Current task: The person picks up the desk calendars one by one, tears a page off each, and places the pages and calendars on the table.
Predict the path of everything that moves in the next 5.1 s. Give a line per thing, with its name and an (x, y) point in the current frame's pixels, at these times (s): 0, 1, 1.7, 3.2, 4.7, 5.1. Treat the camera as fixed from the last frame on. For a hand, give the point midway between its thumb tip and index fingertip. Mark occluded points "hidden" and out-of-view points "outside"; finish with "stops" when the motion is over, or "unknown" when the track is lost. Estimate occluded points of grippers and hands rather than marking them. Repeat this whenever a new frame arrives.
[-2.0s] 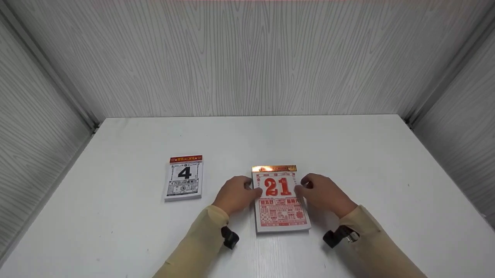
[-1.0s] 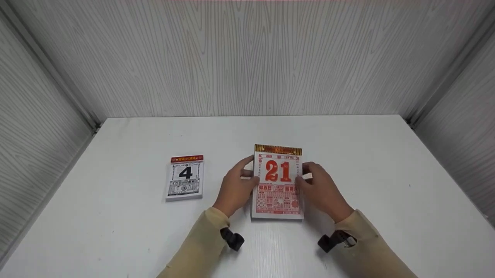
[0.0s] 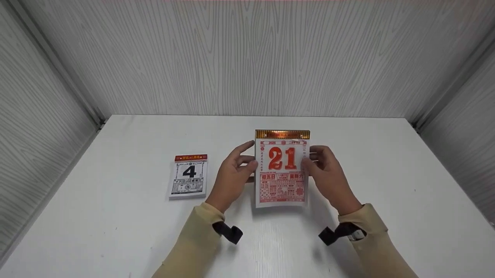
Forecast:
large red-and-white tear-off calendar: (282, 169) (280, 171) (278, 162) (270, 154) (272, 165) (270, 162)
left hand: (253, 147) (255, 153) (250, 145) (238, 140) (248, 144) (246, 144)
right hand: (301, 150) (297, 149) (271, 179) (256, 194) (265, 175) (274, 166)

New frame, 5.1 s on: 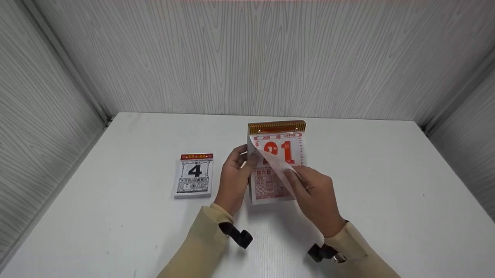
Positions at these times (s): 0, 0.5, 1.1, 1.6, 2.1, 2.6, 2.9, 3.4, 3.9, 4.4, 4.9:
thin calendar page with red 21: (282, 160) (284, 161) (286, 160) (288, 159) (291, 160) (293, 161) (294, 161) (294, 162) (297, 161) (299, 161) (291, 165)
right hand: (281, 167) (290, 161) (292, 159) (296, 153) (299, 149) (301, 148) (301, 149) (298, 152) (303, 147) (304, 146) (292, 161)

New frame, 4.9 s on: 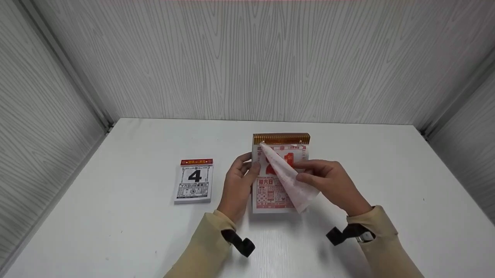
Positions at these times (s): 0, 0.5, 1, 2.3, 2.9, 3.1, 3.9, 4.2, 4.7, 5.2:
thin calendar page with red 21: (290, 172) (299, 171) (296, 171) (304, 167) (305, 167) (305, 167) (314, 165) (315, 164) (315, 164) (315, 168)
right hand: (291, 169) (301, 160) (299, 159) (308, 152) (307, 150) (308, 150) (323, 144) (325, 143) (322, 143) (313, 143)

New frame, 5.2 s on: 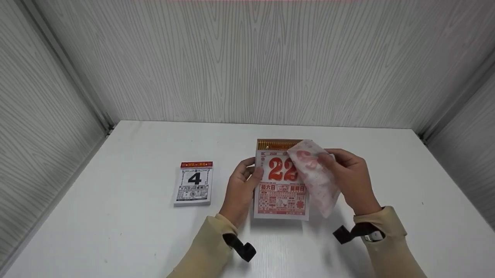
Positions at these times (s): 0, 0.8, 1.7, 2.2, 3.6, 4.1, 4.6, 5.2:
thin calendar page with red 21: (316, 175) (319, 173) (319, 168) (325, 165) (331, 180) (325, 179) (329, 175) (330, 166)
right hand: (315, 150) (320, 148) (325, 146) (332, 144) (326, 147) (318, 166) (314, 161) (315, 154)

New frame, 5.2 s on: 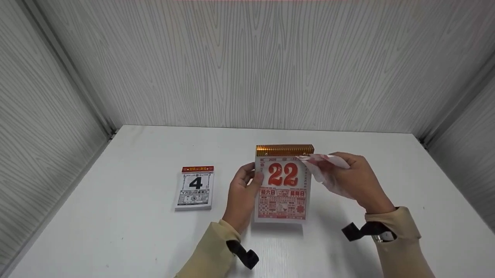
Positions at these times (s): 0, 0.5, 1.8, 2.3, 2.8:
large red-and-white tear-off calendar: (282, 184) (283, 184) (279, 190) (277, 193) (276, 195)
thin calendar page with red 21: (328, 170) (330, 169) (343, 169) (327, 194) (328, 191)
left hand: (258, 163) (259, 163) (257, 172) (253, 176) (254, 180)
right hand: (313, 159) (317, 158) (342, 165) (330, 193) (328, 199)

